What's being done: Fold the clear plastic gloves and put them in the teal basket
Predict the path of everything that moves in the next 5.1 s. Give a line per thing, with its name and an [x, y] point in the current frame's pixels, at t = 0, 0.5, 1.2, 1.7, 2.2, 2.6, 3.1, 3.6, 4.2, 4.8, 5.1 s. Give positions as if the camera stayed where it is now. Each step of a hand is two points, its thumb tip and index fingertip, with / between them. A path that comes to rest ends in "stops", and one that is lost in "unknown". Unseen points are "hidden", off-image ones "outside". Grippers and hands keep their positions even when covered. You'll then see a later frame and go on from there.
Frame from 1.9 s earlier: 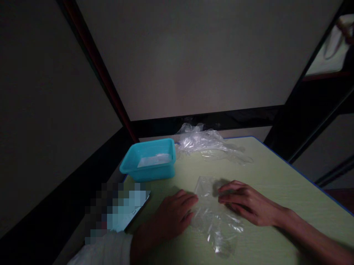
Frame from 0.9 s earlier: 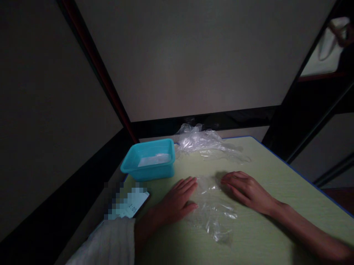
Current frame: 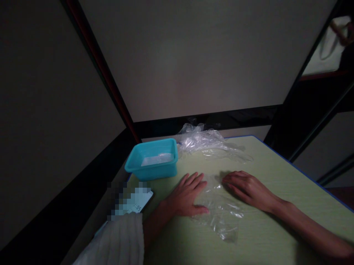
clear plastic glove: [215, 205] [211, 198] [208, 196] stops
left hand: [209, 215]/[207, 184] [205, 208]/[199, 179] [200, 206]/[194, 178] [199, 215]/[195, 182] [199, 217]/[195, 182] stops
right hand: [228, 186]/[221, 185] [230, 185]/[222, 184] [226, 224]/[208, 186] [222, 217]/[209, 183] [226, 216]/[211, 184] [224, 226]/[207, 204] [221, 224]/[205, 201] [219, 215]/[203, 188] [201, 186]/[193, 169] stops

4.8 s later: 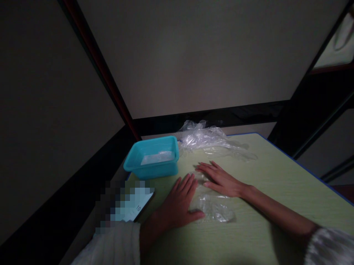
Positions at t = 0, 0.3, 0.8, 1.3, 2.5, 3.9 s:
left hand: [204, 217]/[198, 183] [203, 217]/[198, 182] [203, 217]/[198, 183] [199, 208]/[192, 176] [202, 227]/[202, 194] [191, 216]/[190, 222]
right hand: [202, 185]/[194, 169] [202, 185]/[195, 169] [202, 187]/[194, 170] [202, 190]/[194, 169] [212, 224]/[202, 190] [210, 226]/[211, 223]

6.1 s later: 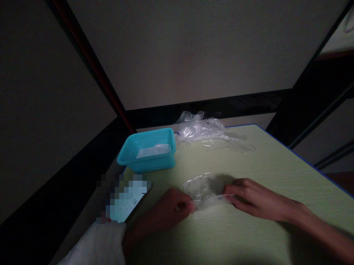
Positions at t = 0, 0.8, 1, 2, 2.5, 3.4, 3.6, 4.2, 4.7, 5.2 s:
left hand: [191, 207]/[190, 220] [190, 188]/[186, 187] [184, 188]/[181, 172] [195, 202]/[198, 184] [197, 226]/[199, 183] [185, 209]/[199, 191] [187, 209]/[198, 191] [193, 234]/[197, 185] [196, 234]/[197, 185] [197, 233]/[198, 184]
right hand: [226, 197]/[227, 205] [219, 188]/[216, 186] [218, 185]/[212, 175] [215, 188]/[206, 183] [214, 189]/[206, 184] [211, 200]/[201, 195] [211, 200]/[201, 196] [204, 238]/[189, 206] [204, 241]/[186, 213] [202, 220]/[195, 183]

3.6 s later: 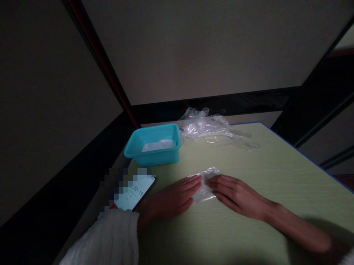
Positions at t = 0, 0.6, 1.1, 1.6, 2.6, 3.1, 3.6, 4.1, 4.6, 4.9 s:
left hand: [191, 202]/[202, 185] [197, 225]/[201, 180] [200, 225]/[201, 179] [201, 224]/[202, 179] [192, 197]/[192, 199] [190, 196]/[190, 200] unknown
right hand: [216, 194]/[206, 190] [208, 228]/[193, 199] [208, 231]/[191, 205] [206, 212]/[199, 178] [206, 210]/[198, 179] [206, 210]/[199, 180] [206, 210]/[198, 179] [204, 208]/[198, 175] [212, 208]/[205, 172] [216, 201]/[214, 166]

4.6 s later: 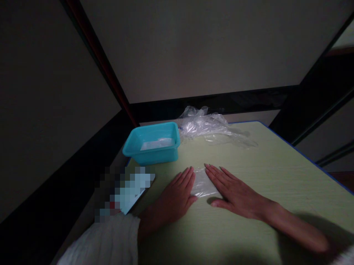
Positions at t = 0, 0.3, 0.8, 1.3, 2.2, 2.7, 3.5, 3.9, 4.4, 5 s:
clear plastic glove: [202, 183] [203, 181] [202, 182] [203, 182] [203, 180] [203, 180] [203, 180] [203, 181] [206, 187] [211, 190]
left hand: [195, 197]/[196, 176] [195, 198]/[196, 176] [196, 198]/[196, 176] [198, 204]/[199, 175] [202, 203]/[206, 192] [199, 200]/[202, 194] [193, 193]/[197, 197] [196, 195]/[198, 199] [216, 223]/[215, 213] [221, 232]/[223, 216]
right hand: [211, 205]/[204, 170] [215, 198]/[213, 164] [208, 211]/[202, 173] [221, 194]/[211, 173] [217, 193]/[212, 194] [215, 189]/[211, 191] [217, 188]/[211, 187] [220, 185]/[215, 186] [221, 178]/[215, 176] [234, 163]/[226, 165]

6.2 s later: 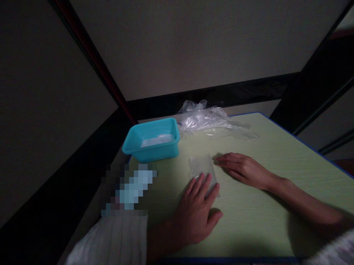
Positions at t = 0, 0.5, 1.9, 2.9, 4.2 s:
left hand: [218, 214]/[221, 187] [196, 185]/[202, 191] [205, 196]/[202, 194] [203, 192]/[203, 194] [205, 196]/[205, 193]
right hand: [224, 168]/[214, 166] [221, 196]/[225, 199] [221, 193]/[223, 197] [219, 189]/[225, 195] [217, 187]/[206, 182]

